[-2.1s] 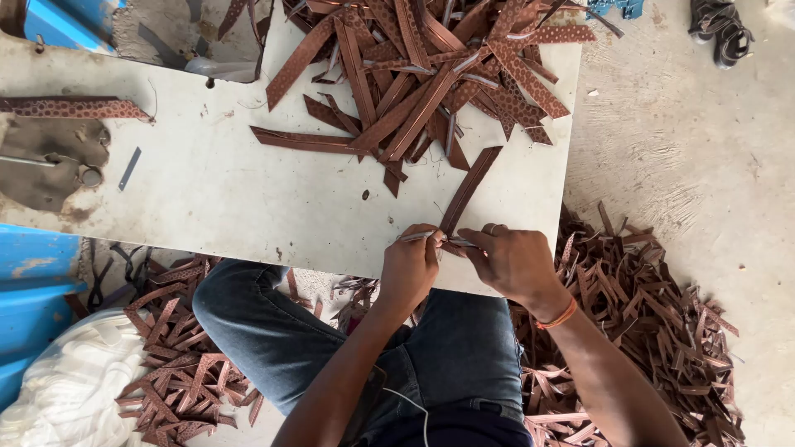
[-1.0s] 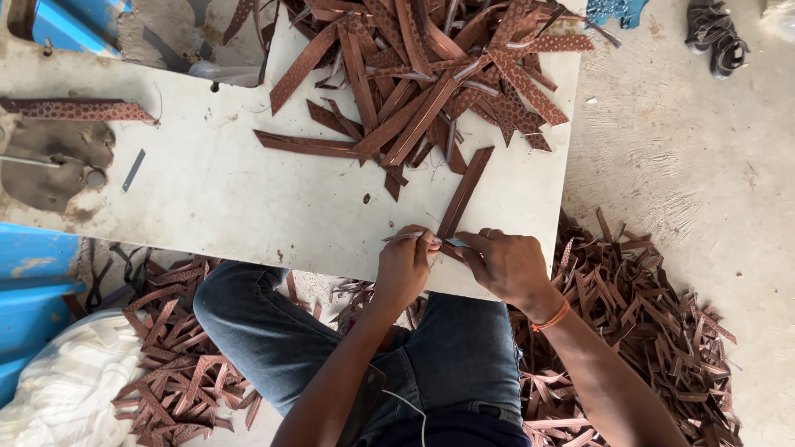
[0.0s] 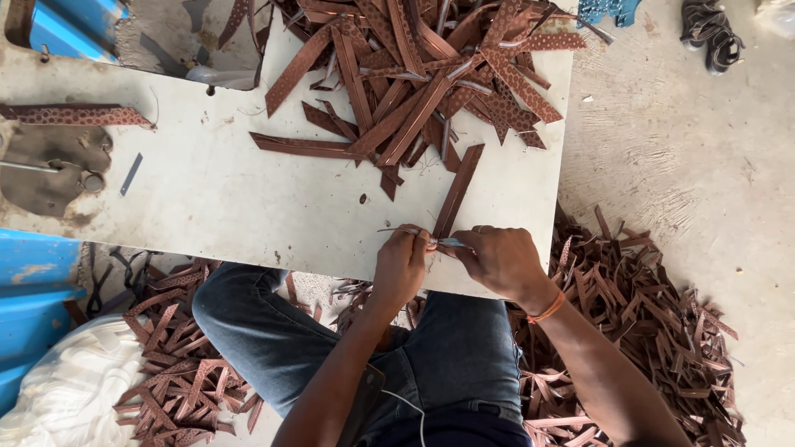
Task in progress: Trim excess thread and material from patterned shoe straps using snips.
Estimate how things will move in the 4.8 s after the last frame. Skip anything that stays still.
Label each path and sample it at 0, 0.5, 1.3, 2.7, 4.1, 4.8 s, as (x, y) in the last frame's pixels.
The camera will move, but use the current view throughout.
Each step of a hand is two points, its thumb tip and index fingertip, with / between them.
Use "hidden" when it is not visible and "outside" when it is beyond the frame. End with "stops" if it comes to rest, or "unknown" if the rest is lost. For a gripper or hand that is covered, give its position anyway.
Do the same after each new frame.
red-handled thread snips: (452, 242) (452, 242) (452, 244) (441, 241) (491, 273) (486, 255)
brown V-shaped shoe strap: (452, 209) (450, 209) (440, 207) (437, 209) (492, 234) hidden
left hand: (425, 235)/(427, 241) (422, 234)/(427, 242) (411, 240)/(411, 242) (392, 231)/(401, 232) (255, 270)/(283, 273) (351, 186)/(349, 182)
right hand: (453, 249)/(456, 245) (452, 247)/(457, 246) (453, 249)/(453, 241) (431, 244)/(432, 235) (474, 278)/(481, 264) (462, 246)/(459, 233)

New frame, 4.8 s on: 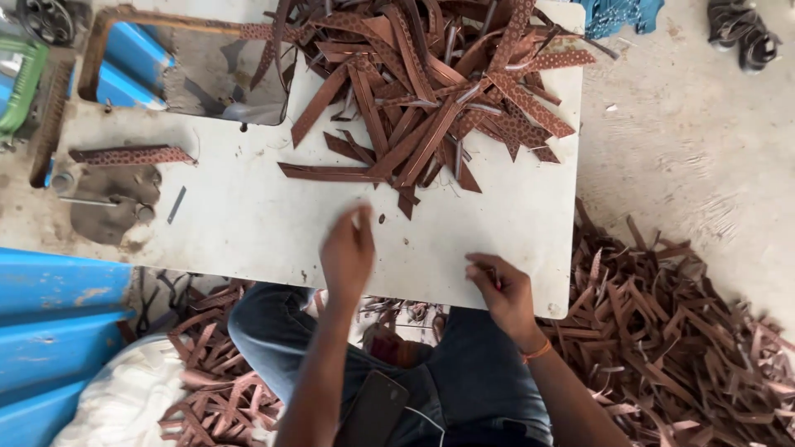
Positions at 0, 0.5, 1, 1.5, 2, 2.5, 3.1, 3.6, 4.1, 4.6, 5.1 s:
red-handled thread snips: (497, 281) (505, 276) (566, 313) (503, 279) (470, 285) (485, 281) (471, 274) stops
brown V-shaped shoe strap: (343, 174) (370, 227) (425, 215) (463, 246) (467, 242) (471, 238) stops
left hand: (367, 214)/(365, 210) (359, 258)/(365, 251) (419, 248)/(427, 225) (455, 281)/(445, 269) (449, 280)/(448, 259) (447, 263)/(447, 262) (453, 265)/(451, 260) (453, 269)/(451, 260) (453, 262)/(449, 261) (452, 275)/(451, 265) (447, 271)/(448, 262)
right hand: (472, 271)/(470, 258) (483, 266)/(475, 264) (547, 294)/(540, 290) (497, 279)/(501, 267) (450, 285)/(450, 285) (480, 283)/(482, 266) (472, 279)/(471, 267) (466, 279)/(470, 264) (469, 273)/(469, 271) (467, 274)/(467, 264) (471, 276)/(474, 261)

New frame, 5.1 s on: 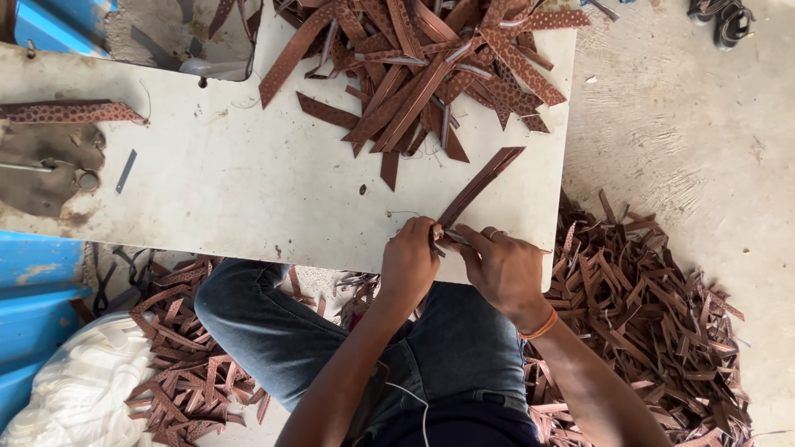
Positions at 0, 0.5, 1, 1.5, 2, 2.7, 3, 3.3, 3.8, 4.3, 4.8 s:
left hand: (430, 239)/(431, 229) (435, 239)/(434, 234) (435, 243)/(433, 232) (435, 243)/(433, 232) (435, 247)/(434, 234) (433, 236)/(431, 236) (423, 228)/(426, 234) (422, 229)/(427, 233) (414, 236)/(413, 235) (406, 246)/(409, 235) (409, 234)/(411, 236)

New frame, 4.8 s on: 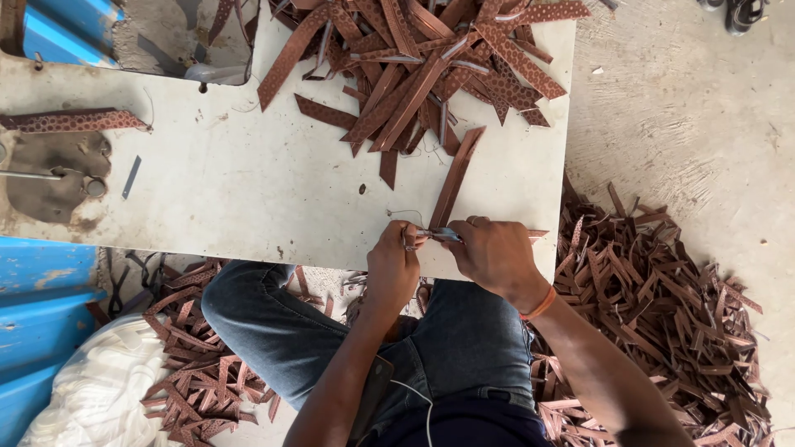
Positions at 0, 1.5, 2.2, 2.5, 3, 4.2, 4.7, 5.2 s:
red-handled thread snips: (447, 235) (476, 258) (492, 228) (494, 227) (496, 227) (475, 246) (488, 248) (518, 234)
brown V-shaped shoe strap: (411, 103) (411, 103) (411, 103) (411, 103) (411, 103) (411, 103) (433, 94) (465, 223)
left hand: (412, 230)/(413, 232) (414, 318)/(405, 320) (461, 360)/(471, 340) (397, 273)/(401, 264) (381, 264)/(381, 251) (591, 398)/(556, 324) (432, 127)/(411, 97) (396, 219)/(411, 207)
right hand: (446, 242)/(454, 235) (456, 249)/(447, 229) (472, 219)/(466, 213) (474, 218)/(468, 213) (475, 217)/(470, 212) (458, 238)/(453, 233) (473, 237)/(468, 230) (497, 225)/(478, 227)

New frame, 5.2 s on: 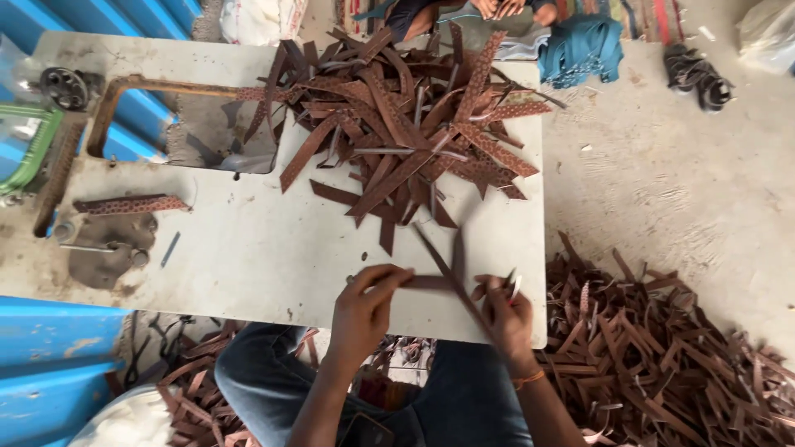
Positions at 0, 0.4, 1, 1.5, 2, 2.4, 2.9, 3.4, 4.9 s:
red-handled thread snips: (511, 288) (568, 288) (473, 293) (481, 307) (477, 318) (473, 315) (466, 314) (471, 318) (459, 300)
brown V-shaped shoe strap: (445, 279) (422, 292) (416, 282) (442, 281) (446, 273) (448, 269) (452, 268) (460, 272) (454, 266)
left hand: (387, 277)/(400, 266) (408, 271)/(406, 259) (409, 313)/(415, 290) (424, 328)/(437, 303) (440, 308)/(437, 294) (451, 306)/(445, 292) (447, 310)/(442, 293) (441, 296)/(442, 296) (446, 296)/(445, 296)
right hand: (489, 280)/(473, 282) (551, 276)/(537, 275) (453, 300)/(465, 285) (477, 315)/(480, 297) (462, 317)/(451, 303) (462, 316)/(464, 295) (455, 311)/(453, 299) (475, 321)/(470, 300) (461, 308)/(462, 295)

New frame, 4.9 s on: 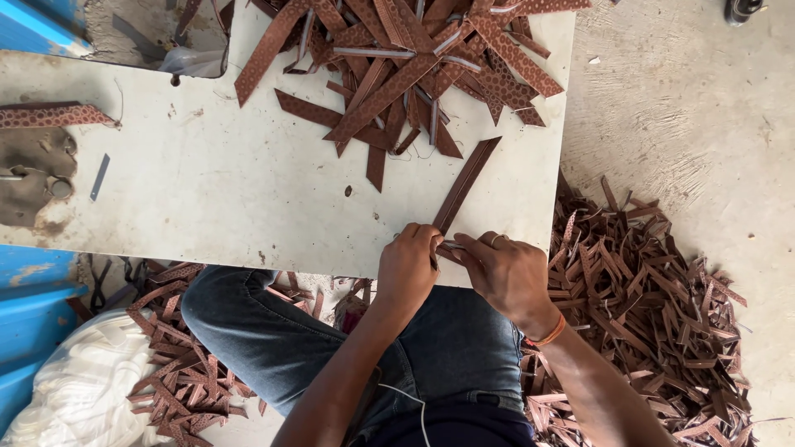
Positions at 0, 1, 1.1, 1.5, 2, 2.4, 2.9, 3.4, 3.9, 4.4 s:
red-handled thread snips: (453, 245) (446, 245) (444, 242) (448, 243) (447, 244) (447, 245) (445, 244) (474, 256) (465, 250) (454, 250)
left hand: (437, 239)/(435, 238) (428, 242)/(426, 241) (428, 243)/(427, 240) (430, 245)/(428, 243) (430, 246)/(429, 242) (431, 246)/(428, 243) (428, 255)/(433, 244) (429, 245)/(429, 244) stops

